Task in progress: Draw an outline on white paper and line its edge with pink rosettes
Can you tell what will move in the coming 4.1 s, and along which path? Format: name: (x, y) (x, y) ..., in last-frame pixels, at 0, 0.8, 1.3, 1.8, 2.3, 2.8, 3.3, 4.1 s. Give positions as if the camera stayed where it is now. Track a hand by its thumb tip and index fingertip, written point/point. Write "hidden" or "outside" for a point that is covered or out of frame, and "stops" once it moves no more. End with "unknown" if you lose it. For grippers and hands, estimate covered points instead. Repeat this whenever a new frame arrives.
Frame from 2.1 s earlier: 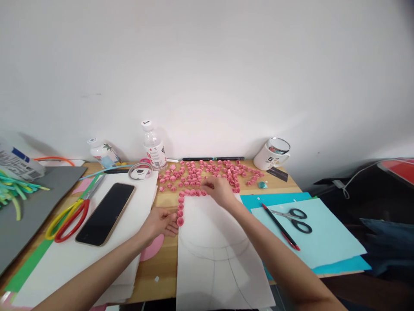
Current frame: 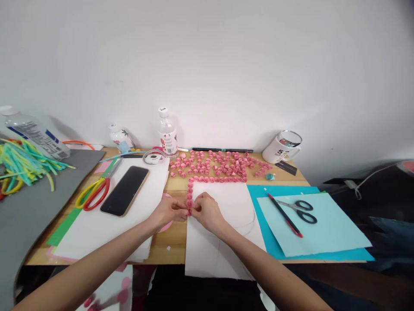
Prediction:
pink paper rosette: hidden hidden hidden hidden hidden hidden (199, 208) (190, 219)
left hand: (193, 214)/(191, 214) (195, 210)/(191, 213) (194, 207)/(188, 213) (192, 208)/(186, 210) (192, 203)/(183, 208) (191, 206)/(182, 209) (191, 220)/(185, 215) (196, 222)/(188, 220)
right hand: (195, 211)/(195, 216) (192, 210)/(193, 214) (194, 204)/(194, 211) (213, 166)/(209, 166) (208, 164)/(207, 164) (209, 166)/(206, 165) (204, 205)/(203, 209) (194, 218)/(195, 223)

